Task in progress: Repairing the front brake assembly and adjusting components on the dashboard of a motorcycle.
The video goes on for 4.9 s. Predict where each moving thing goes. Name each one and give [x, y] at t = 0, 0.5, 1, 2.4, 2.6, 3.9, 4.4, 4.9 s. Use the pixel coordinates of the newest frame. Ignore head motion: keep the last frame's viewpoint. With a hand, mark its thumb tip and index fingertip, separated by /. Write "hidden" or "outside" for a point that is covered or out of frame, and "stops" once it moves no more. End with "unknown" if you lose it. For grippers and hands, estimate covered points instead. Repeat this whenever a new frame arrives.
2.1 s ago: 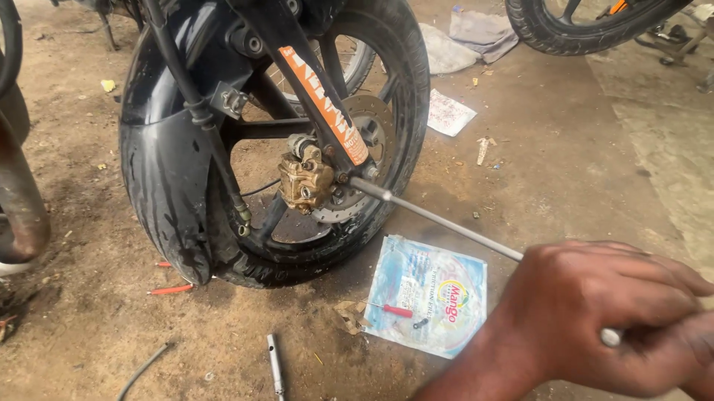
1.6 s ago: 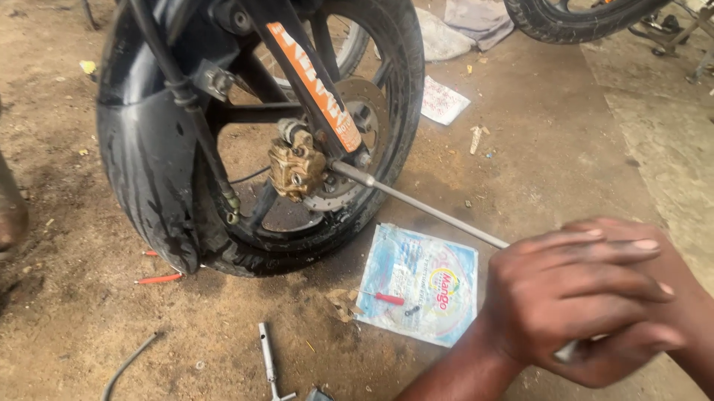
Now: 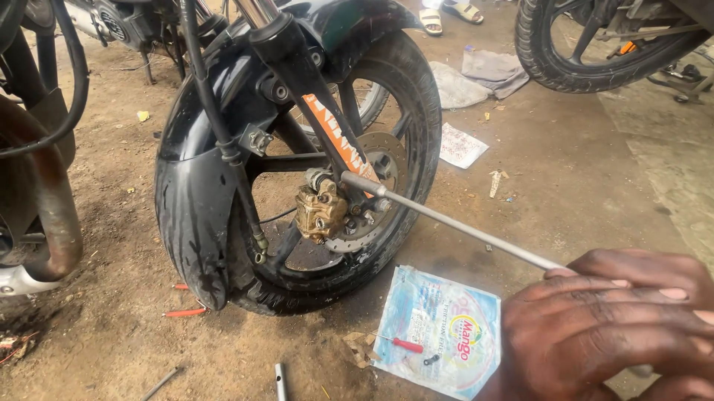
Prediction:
long T-handle socket wrench: [502, 244] [502, 240] [466, 270] [512, 251] [583, 292] [492, 359] stops
right hand: [644, 272]/[653, 277] [584, 295]/[571, 314] [632, 304]/[608, 329] [525, 288]/[539, 315] [560, 311]/[579, 335] unknown

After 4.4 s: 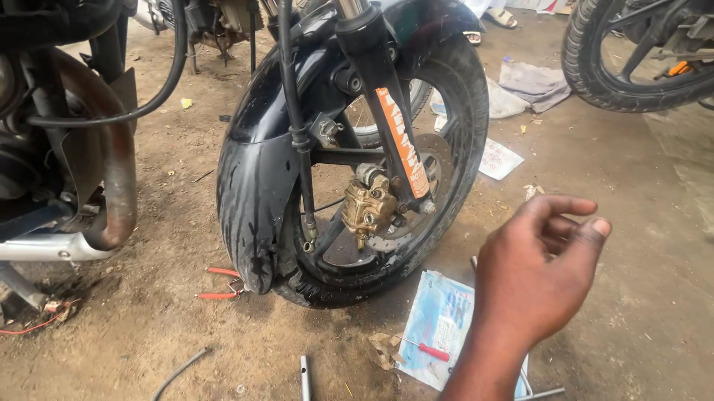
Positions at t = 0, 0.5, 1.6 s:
left hand: [601, 228]/[585, 214] [589, 241]/[569, 228] [557, 270]/[565, 258]

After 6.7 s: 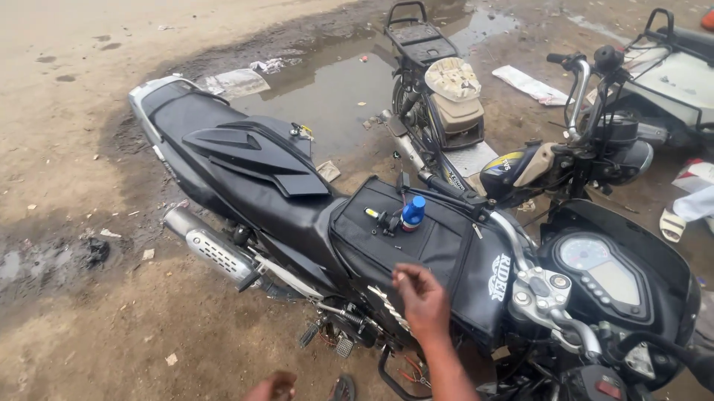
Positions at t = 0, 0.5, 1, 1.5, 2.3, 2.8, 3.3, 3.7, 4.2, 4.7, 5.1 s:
small metal banjo bolt: hidden hidden hidden hidden [421, 271] outside outside outside outside outside outside
left hand: [295, 384]/[297, 372] [377, 216]/[389, 198] [365, 215]/[375, 203] [358, 214]/[370, 206] [418, 273]/[427, 266] outside outside outside outside outside outside
right hand: [400, 279]/[397, 269] [408, 233]/[411, 228] [403, 237]/[409, 231] [394, 234]/[404, 225] [426, 272]/[430, 267] outside outside outside outside outside outside

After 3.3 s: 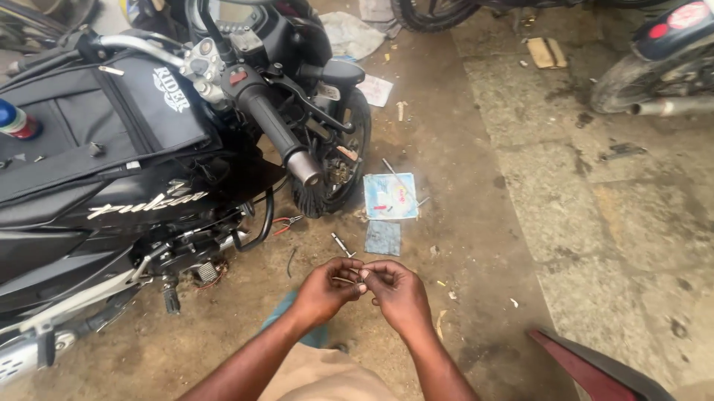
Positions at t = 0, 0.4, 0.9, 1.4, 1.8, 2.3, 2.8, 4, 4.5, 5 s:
small metal banjo bolt: [357, 278] [395, 241] [357, 219] [332, 204] [317, 196] hidden hidden [338, 182] stops
left hand: [363, 288]/[363, 269] [394, 242]/[397, 240] [371, 237]/[372, 241] [333, 226]/[331, 224] [319, 197]/[314, 194] [326, 196]/[323, 185] [321, 193]/[320, 177] [337, 184]/[336, 180] stops
right hand: [367, 272]/[366, 271] [405, 240]/[401, 242] [382, 222]/[382, 224] [352, 222]/[353, 222] [366, 197]/[367, 195] [368, 192]/[368, 189] [372, 191]/[371, 187] [341, 182]/[336, 178] stops

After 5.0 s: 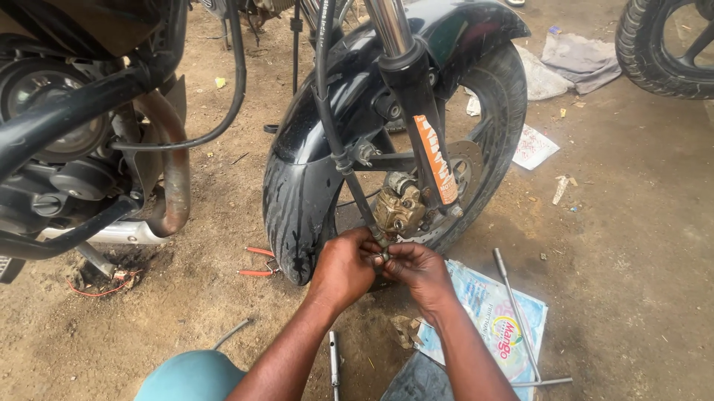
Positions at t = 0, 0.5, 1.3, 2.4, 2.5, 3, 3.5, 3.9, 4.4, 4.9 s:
black brake hose: [344, 165] [339, 163] [346, 162] [326, 170] [325, 171] [329, 165] [326, 166] [329, 160] stops
small metal banjo bolt: [385, 256] [384, 252] hidden [384, 235] [385, 235] [392, 232] [386, 228] [386, 227] [386, 226] [393, 223]
left hand: [377, 257]/[378, 248] [387, 256]/[381, 253] [403, 252]/[402, 252] [386, 238]/[377, 234] [385, 241]/[375, 236] [391, 241]/[383, 232] [389, 235]/[379, 238] [391, 235]/[388, 229] [381, 228]/[377, 225] [388, 232]/[387, 223]
right hand: [387, 263]/[388, 250] [392, 258]/[390, 248] [377, 215]/[373, 194] [441, 205]/[426, 198] [441, 208]/[428, 202] [433, 219]/[425, 212] [415, 220]/[408, 212] [392, 227]/[391, 222] [402, 219]/[399, 211] [406, 221]/[403, 213]

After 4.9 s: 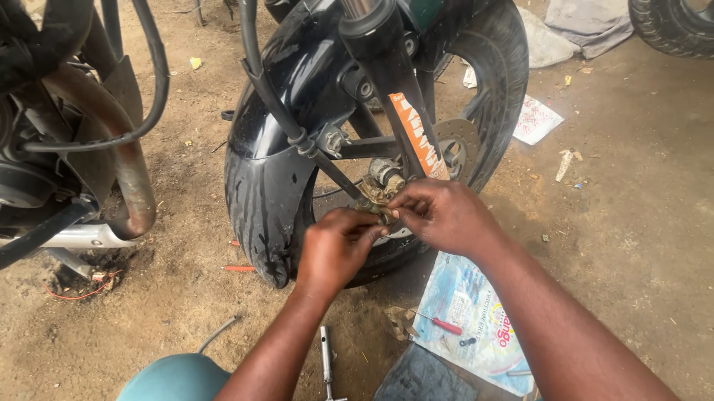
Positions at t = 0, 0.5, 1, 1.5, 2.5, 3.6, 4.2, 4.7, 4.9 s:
short T-handle socket wrench: [327, 362] [327, 362] [327, 362] [327, 362] [357, 286] [351, 239] [331, 250] [315, 260] [333, 261]
left hand: [379, 231]/[378, 221] [375, 226]/[371, 222] [377, 230]/[366, 227] [370, 268]/[359, 267] [353, 304]/[343, 297] [334, 254]/[325, 243] [290, 271]/[294, 260] [275, 268]/[287, 274] [292, 283]/[304, 271]
right hand: [400, 217]/[396, 209] [397, 219]/[398, 211] [395, 223]/[397, 217] [396, 223]/[397, 213] [399, 232]/[391, 222] [387, 246]/[389, 243] [364, 221]/[365, 250] [354, 231]/[366, 259] [362, 231]/[367, 256]

